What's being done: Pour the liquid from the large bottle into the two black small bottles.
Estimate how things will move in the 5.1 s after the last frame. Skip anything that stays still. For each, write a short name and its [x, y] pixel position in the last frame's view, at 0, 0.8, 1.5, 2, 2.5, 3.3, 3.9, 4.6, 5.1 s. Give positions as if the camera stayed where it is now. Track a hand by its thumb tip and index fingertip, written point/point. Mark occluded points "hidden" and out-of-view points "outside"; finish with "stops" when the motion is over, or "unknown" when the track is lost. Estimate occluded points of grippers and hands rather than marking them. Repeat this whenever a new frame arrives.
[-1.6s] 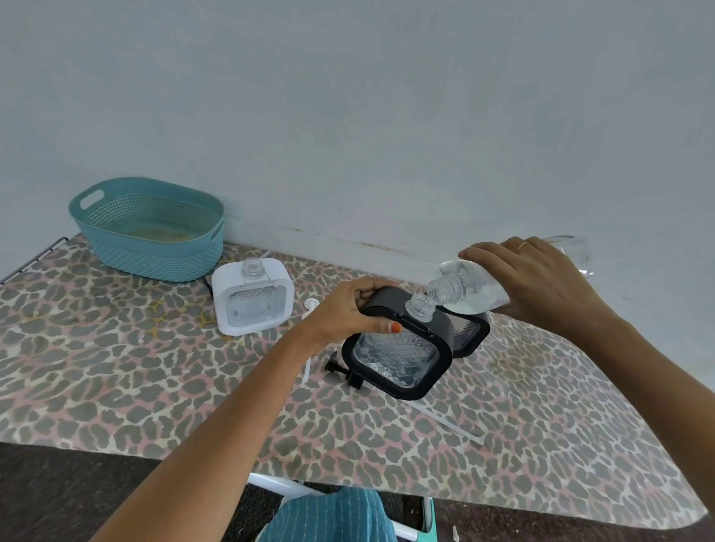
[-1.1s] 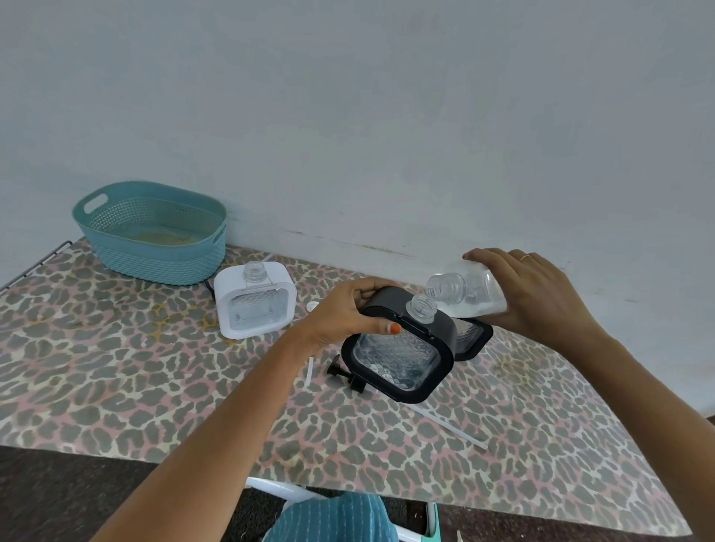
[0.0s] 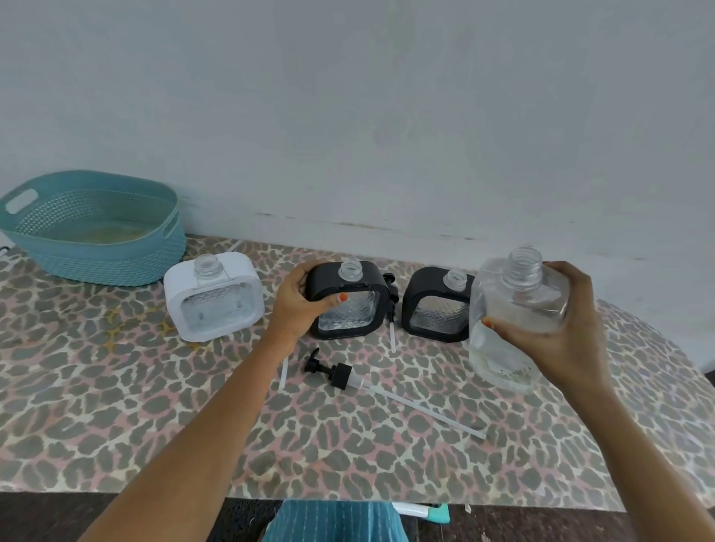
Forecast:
large clear plastic bottle: [515, 324] [542, 336] [554, 343] [584, 334] [544, 307] [504, 291] [515, 287] [529, 271] [534, 266]
small black square bottle: [347, 300] [333, 291] stops
small black square bottle: [438, 305] [438, 305] [462, 304] [483, 304] [425, 338] [387, 377] [396, 370] [400, 371] [403, 371]
left hand: [341, 297]/[327, 266] [411, 272]/[386, 228] [456, 306]/[434, 277] [468, 297]/[443, 263] [417, 323]/[400, 280] [390, 339]/[390, 290] [391, 330]/[397, 291] [395, 328]/[405, 291] [397, 328]/[408, 291]
right hand: [485, 324]/[539, 261] [508, 337]/[572, 269] [523, 336]/[579, 282] [551, 327]/[613, 263] [503, 324]/[537, 242] [471, 326]/[472, 252] [489, 315]/[486, 247] [503, 298]/[484, 241] [511, 295]/[483, 241]

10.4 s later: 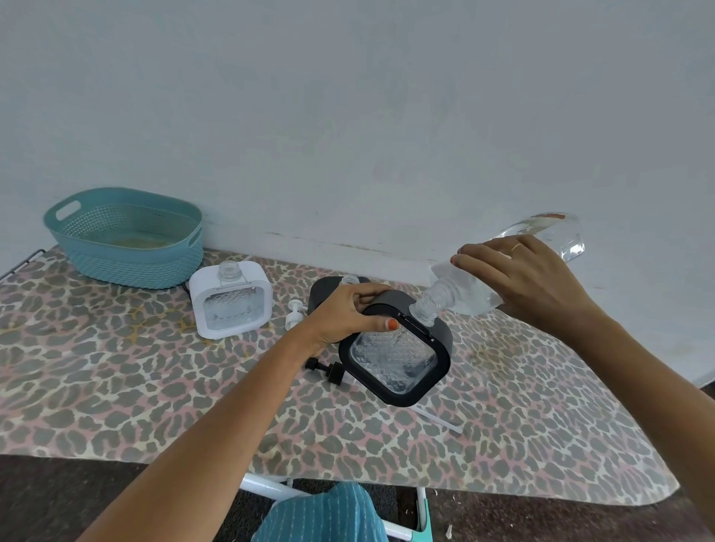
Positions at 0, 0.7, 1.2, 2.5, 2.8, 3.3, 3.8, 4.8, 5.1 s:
large clear plastic bottle: [502, 267] [504, 264] [506, 260] [518, 238] [520, 234] [504, 270] [469, 307] [501, 357] [501, 361]
small black square bottle: [395, 349] [396, 349] [398, 350] [402, 352] [404, 351] [404, 347] [407, 348] [440, 321] [435, 321]
left hand: [391, 326]/[399, 296] [394, 326]/[400, 293] [395, 325]/[403, 295] [398, 327]/[402, 295] [396, 329]/[401, 297] [393, 326]/[398, 290] [398, 328]/[399, 294] [436, 313]/[416, 287] [433, 318]/[415, 293]
right hand: [498, 279]/[459, 254] [503, 276]/[461, 255] [504, 269]/[460, 255] [497, 246]/[453, 251] [496, 250]/[452, 250] [489, 282]/[465, 251] [444, 313]/[486, 262] [487, 352]/[548, 333] [483, 354]/[538, 345]

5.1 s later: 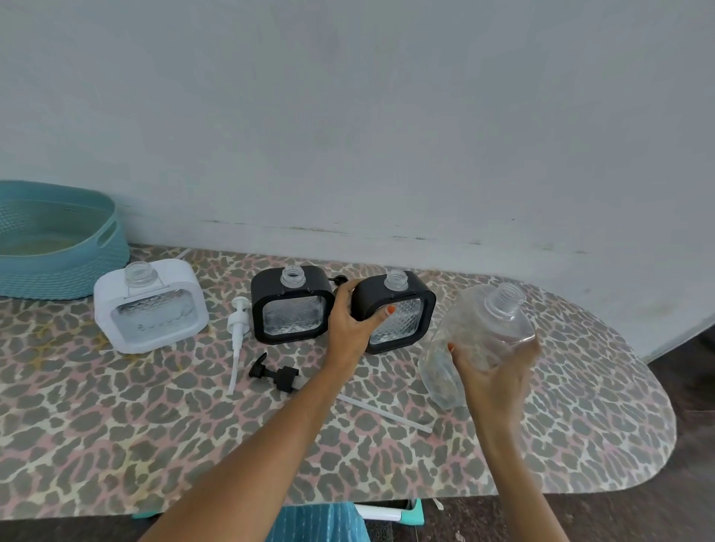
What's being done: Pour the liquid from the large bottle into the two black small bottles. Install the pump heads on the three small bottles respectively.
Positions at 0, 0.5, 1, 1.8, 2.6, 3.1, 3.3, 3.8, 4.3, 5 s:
large clear plastic bottle: [475, 345] [476, 346] [466, 364] stops
white pump head: [238, 323] [238, 323] [238, 323] [238, 323] hidden hidden hidden [166, 174] [125, 223] [136, 270]
left hand: [393, 306]/[371, 280] [393, 317]/[374, 289] [391, 332]/[360, 287] [120, 317]/[60, 275] [102, 295]/[119, 284] [121, 318]/[124, 291] [126, 327]/[125, 290] [127, 328]/[123, 301] [125, 332]/[125, 300] [133, 331]/[122, 298]
right hand: [450, 344]/[512, 328] [443, 354]/[505, 335] [481, 368]/[546, 359] [216, 332]/[213, 309] [228, 321]/[225, 303] [233, 316]/[234, 304] [226, 321]/[238, 293] [139, 183]/[171, 151] [100, 243]/[126, 198] [134, 281]/[136, 255]

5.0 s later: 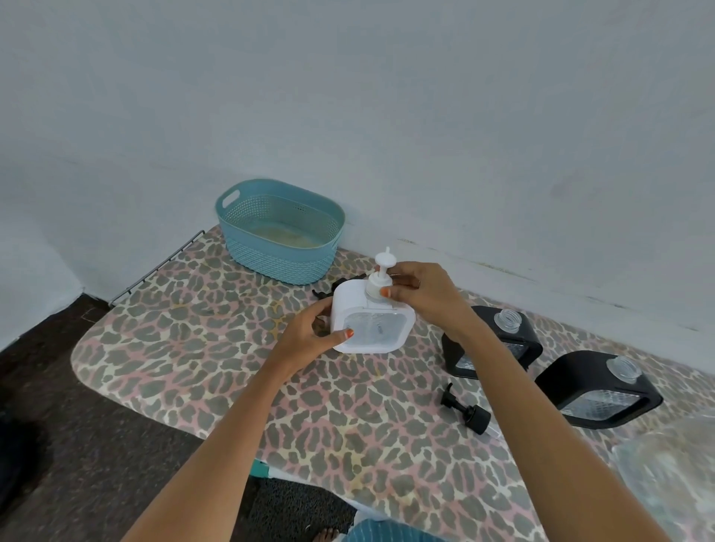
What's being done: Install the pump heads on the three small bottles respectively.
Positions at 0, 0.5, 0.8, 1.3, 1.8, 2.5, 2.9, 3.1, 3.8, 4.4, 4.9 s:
small white square bottle: [372, 317] [372, 317] [371, 317] [373, 317] [371, 317] [369, 317] [367, 317] [365, 317] [355, 320] [352, 319] [348, 319]
white pump head: [380, 282] [382, 280] [382, 281] [378, 280] [380, 281] [377, 283] [374, 283] [374, 282] [359, 288] [356, 290] [353, 285]
black pump head with short tube: [337, 285] [337, 285] [337, 285] [337, 285] [337, 285] [337, 285] [337, 285] [337, 285] [340, 280] [341, 278] [462, 232]
left hand: [352, 330]/[342, 297] [353, 330]/[343, 298] [350, 330]/[341, 297] [351, 330]/[343, 296] [350, 334]/[344, 295] [348, 332]/[335, 297] [342, 332]/[336, 298] [344, 332]/[334, 296] [331, 336]/[321, 299] [327, 335]/[320, 298] [328, 309]/[305, 268]
right hand: [380, 292]/[378, 268] [365, 292]/[377, 268] [371, 293]/[385, 260] [373, 292]/[377, 255] [364, 293]/[377, 271] [371, 297]/[372, 268] [366, 292]/[364, 273] [368, 287]/[369, 269] [358, 277]/[355, 283] [346, 284]/[347, 286] [445, 241]/[445, 224]

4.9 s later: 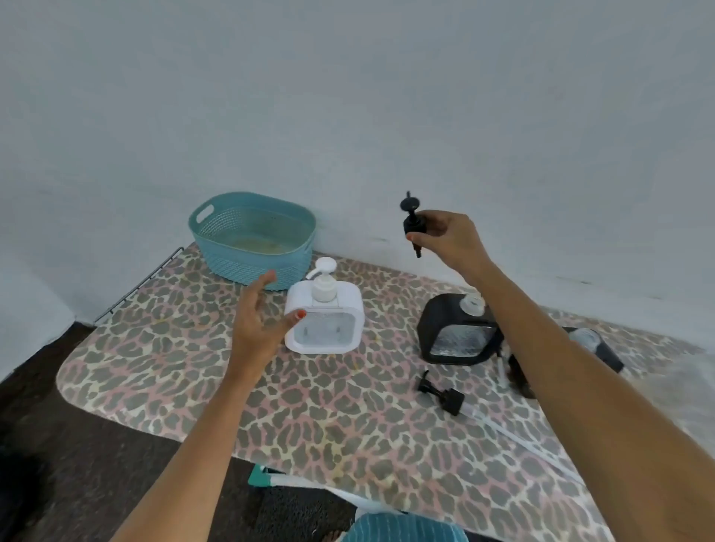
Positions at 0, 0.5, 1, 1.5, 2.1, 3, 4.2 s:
small black square bottle: [459, 330] [459, 330] [469, 333] [441, 331] stops
black pump head with short tube: [414, 224] [606, 266] [573, 274] [492, 311] [475, 307] stops
left hand: [302, 310]/[276, 272] [463, 326]/[446, 287] [460, 330]/[446, 297] [431, 322]/[420, 292] [429, 322]/[417, 292] stops
right hand: [409, 235]/[409, 219] [533, 249]/[536, 234] [511, 263]/[512, 248] [441, 305]/[446, 282] [434, 305]/[452, 273] [441, 310]/[433, 277] [445, 306]/[440, 277]

